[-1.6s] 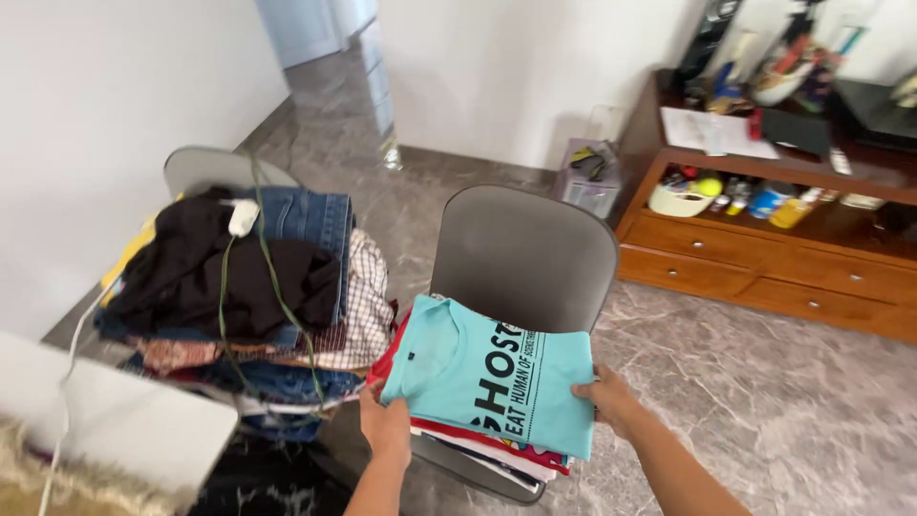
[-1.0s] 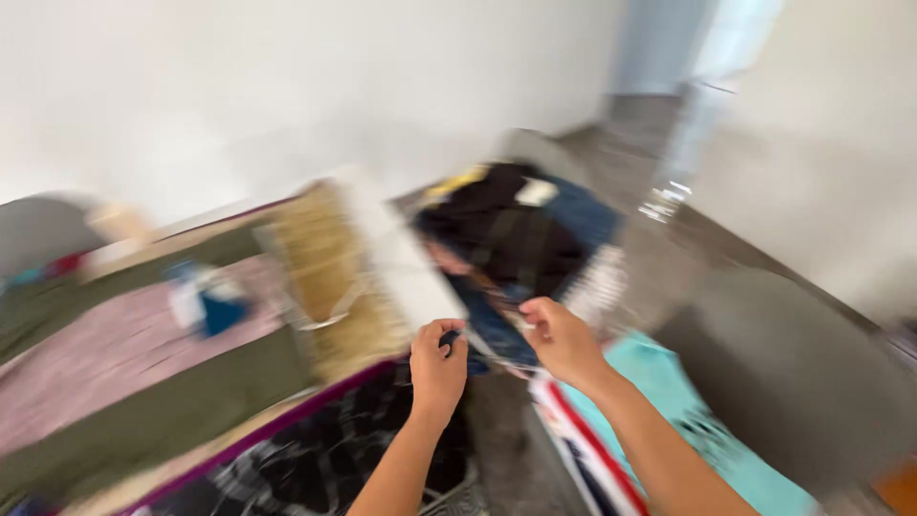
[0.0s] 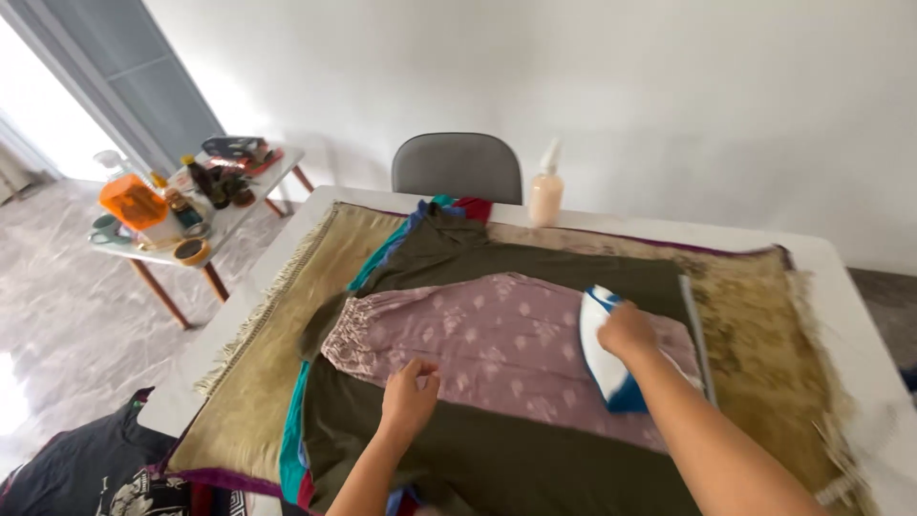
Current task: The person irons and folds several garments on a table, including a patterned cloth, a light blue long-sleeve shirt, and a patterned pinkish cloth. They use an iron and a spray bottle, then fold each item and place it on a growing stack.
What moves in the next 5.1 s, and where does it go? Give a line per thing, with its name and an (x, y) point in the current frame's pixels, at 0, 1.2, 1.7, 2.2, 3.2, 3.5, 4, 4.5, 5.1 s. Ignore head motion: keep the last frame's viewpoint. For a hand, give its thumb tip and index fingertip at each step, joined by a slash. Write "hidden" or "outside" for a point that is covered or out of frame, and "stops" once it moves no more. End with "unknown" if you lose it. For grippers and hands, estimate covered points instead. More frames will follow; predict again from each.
blue and white iron: (612, 348) (529, 326) (649, 364) (676, 368) (749, 360) stops
pink patterned pants: (494, 344) (494, 344) (494, 344) (494, 344) (512, 350) (505, 242) (505, 335) (496, 342) (509, 334)
left hand: (433, 377)/(431, 368) (417, 351)/(417, 324) (507, 362)/(506, 321) (506, 362)/(508, 323) (370, 314)/(372, 305) (348, 248)/(348, 237) (354, 348)/(372, 334) (421, 327)/(425, 302) (425, 292)/(423, 266)
right hand: (603, 325)/(623, 314) (520, 308)/(549, 305) (642, 339)/(679, 346) (667, 351)/(705, 361) (671, 338)/(668, 327) (732, 264)/(727, 249) (709, 417)/(684, 399) (648, 361)/(639, 354) (680, 315)/(679, 302)

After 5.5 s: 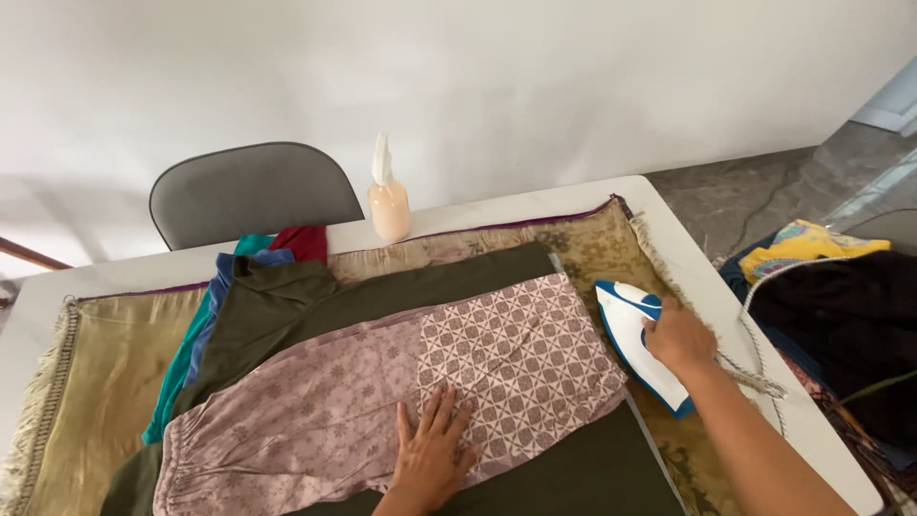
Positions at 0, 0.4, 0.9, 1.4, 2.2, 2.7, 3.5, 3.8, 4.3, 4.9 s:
blue and white iron: (646, 344) (541, 415) (470, 414) (257, 432) (366, 369) (501, 426) (671, 347) stops
pink patterned pants: (401, 401) (401, 401) (401, 401) (401, 401) (401, 401) (401, 401) (401, 401) (401, 401) (401, 379) (408, 382)
left hand: (479, 445)/(469, 403) (394, 429)/(385, 401) (232, 462)/(190, 468) (210, 450)/(196, 447) (208, 455)/(195, 452) (393, 413)/(375, 371) (486, 406)/(462, 366) (460, 424)/(451, 380) (402, 434)/(401, 427) (465, 440)/(448, 388)
right hand: (646, 320)/(668, 305) (527, 426)/(539, 389) (473, 418)/(482, 375) (269, 439)/(289, 393) (363, 355)/(398, 327) (481, 433)/(500, 392) (640, 319)/(679, 318) (589, 377)/(584, 352) (584, 373)/(580, 373) (576, 362)/(585, 373)

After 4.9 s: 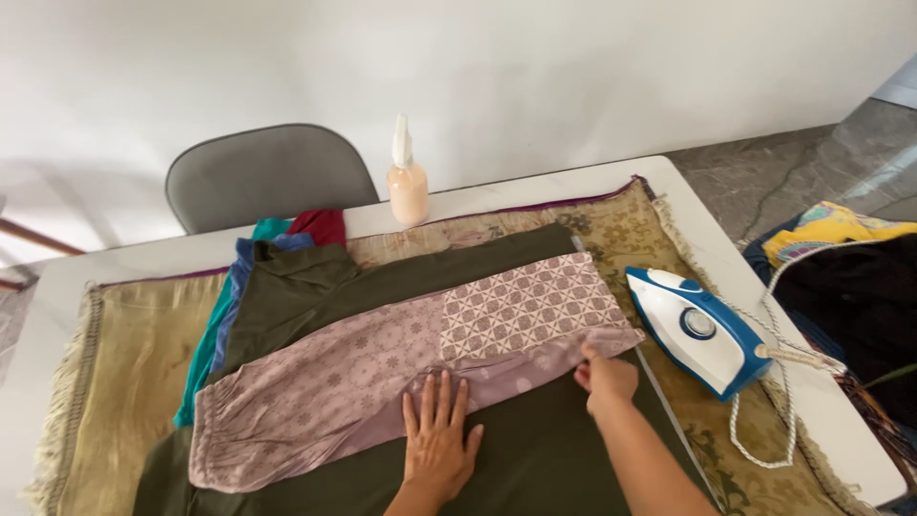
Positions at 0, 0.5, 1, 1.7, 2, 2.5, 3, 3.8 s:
pink patterned pants: (420, 370) (328, 389) (295, 413) (499, 463) outside outside outside outside
left hand: (481, 426)/(462, 375) (240, 396)/(317, 372) (219, 447)/(215, 413) (397, 430)/(422, 417) (628, 452)/(634, 448) outside outside outside
right hand: (586, 348)/(594, 359) (381, 363)/(380, 369) (421, 384)/(437, 364) (593, 425)/(591, 388) outside outside outside outside/(864, 493)

